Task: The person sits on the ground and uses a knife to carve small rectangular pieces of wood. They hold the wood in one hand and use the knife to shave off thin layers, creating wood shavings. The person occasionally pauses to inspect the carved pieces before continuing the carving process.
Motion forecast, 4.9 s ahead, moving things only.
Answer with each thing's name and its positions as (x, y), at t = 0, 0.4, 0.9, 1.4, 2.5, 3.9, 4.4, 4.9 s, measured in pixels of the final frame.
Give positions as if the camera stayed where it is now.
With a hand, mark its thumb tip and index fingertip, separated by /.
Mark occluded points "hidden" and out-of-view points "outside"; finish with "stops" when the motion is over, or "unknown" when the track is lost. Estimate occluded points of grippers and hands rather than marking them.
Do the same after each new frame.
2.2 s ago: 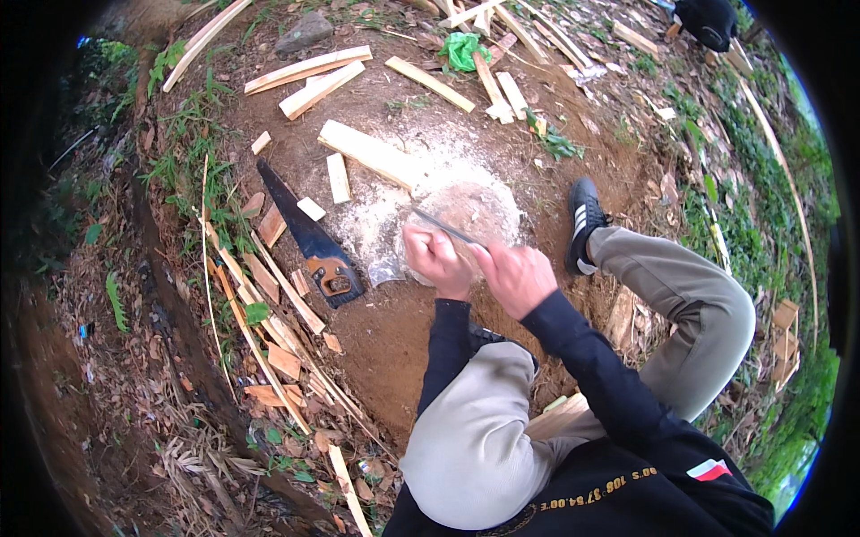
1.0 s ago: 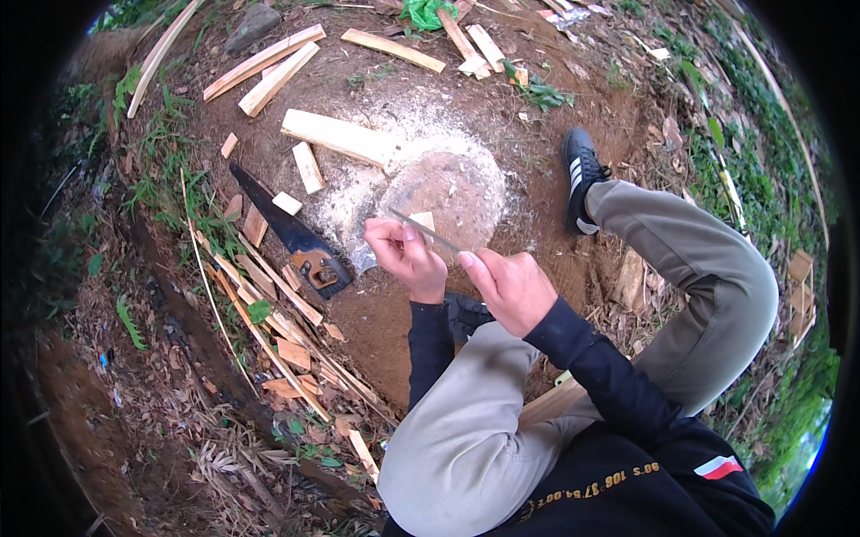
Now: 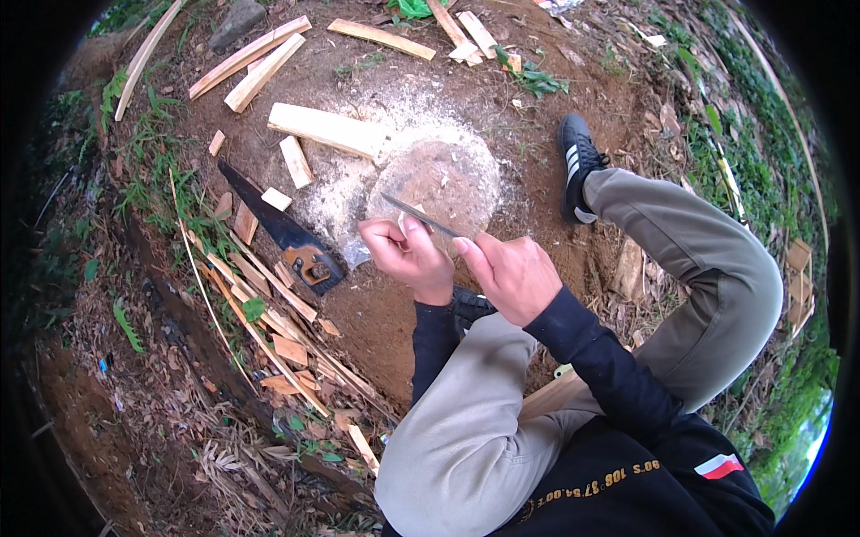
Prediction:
carving knife: (426, 220) (422, 223) (409, 220) (422, 210) (421, 211) (423, 212) (421, 208) (423, 194)
small pale wood block: (411, 226) (406, 232) (401, 211) (409, 219) (399, 213) stops
left hand: (403, 217)/(401, 239) (393, 215)/(393, 236) (385, 205)/(387, 203) (386, 201)/(383, 223) (393, 209)/(383, 215) stops
right hand: (461, 252)/(483, 262) (459, 252)/(483, 265) (449, 251)/(470, 266) (457, 241)/(477, 257) (451, 241)/(476, 253) (460, 245)/(475, 257) (458, 247)/(462, 245) (459, 226)/(469, 236)

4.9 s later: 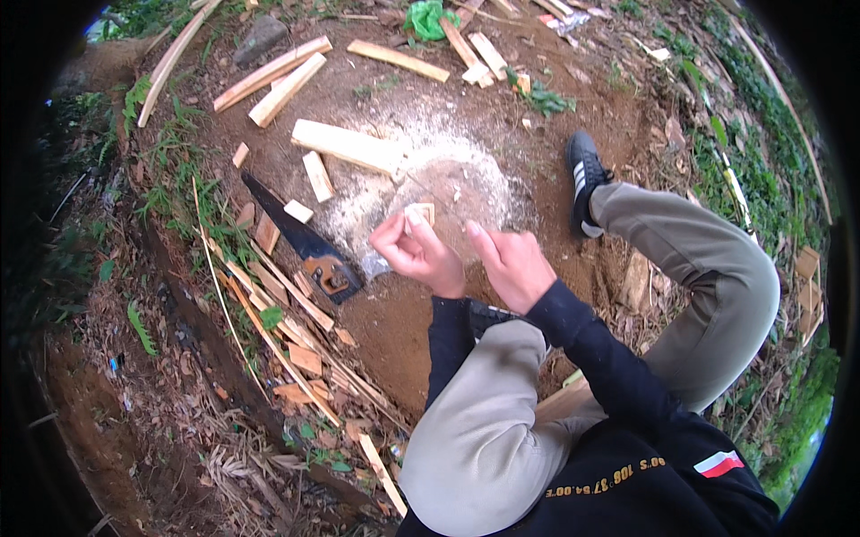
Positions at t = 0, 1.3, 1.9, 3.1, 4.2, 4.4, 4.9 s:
carving knife: (442, 205) (435, 207) (433, 222) (427, 191) (432, 195) (432, 207) (428, 205)
left hand: (413, 217)/(406, 221) (420, 220)/(416, 226) (403, 215)/(404, 223) (416, 207)/(413, 214) (409, 196)/(409, 206) (406, 204)/(409, 212) (409, 206)/(408, 213)
right hand: (474, 235)/(483, 245) (454, 239)/(454, 225) (465, 251)/(468, 265) (456, 228)/(469, 234) (458, 231)/(467, 229) (464, 239)/(467, 232) (454, 230)/(470, 237)

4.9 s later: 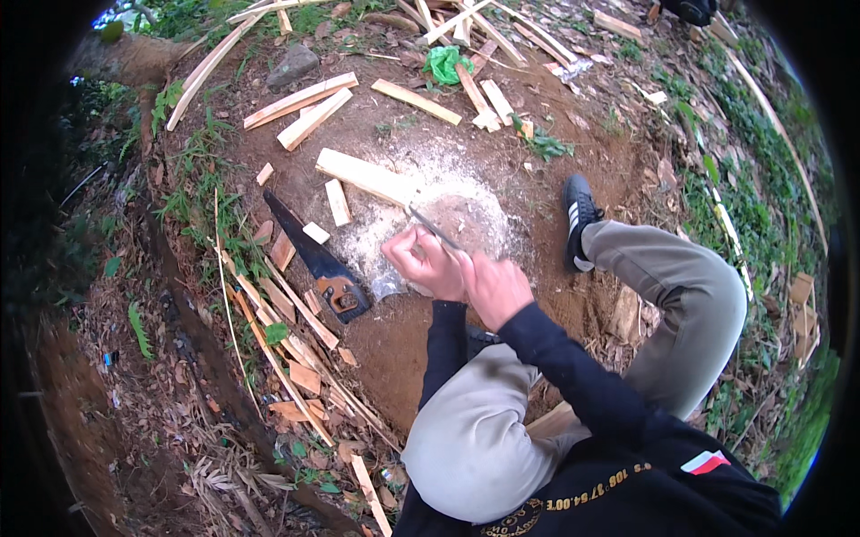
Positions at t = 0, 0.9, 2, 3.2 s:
carving knife: (438, 232) (439, 232) (456, 250) (490, 210)
small pale wood block: (425, 246) (421, 240) (432, 242) (418, 261)
left hand: (421, 231)/(420, 238) (417, 227)/(414, 233) (422, 235)/(422, 243) (374, 249)/(391, 248)
right hand: (459, 255)/(473, 263) (463, 259)/(475, 273) (478, 274)/(484, 288) (501, 238)/(498, 271)

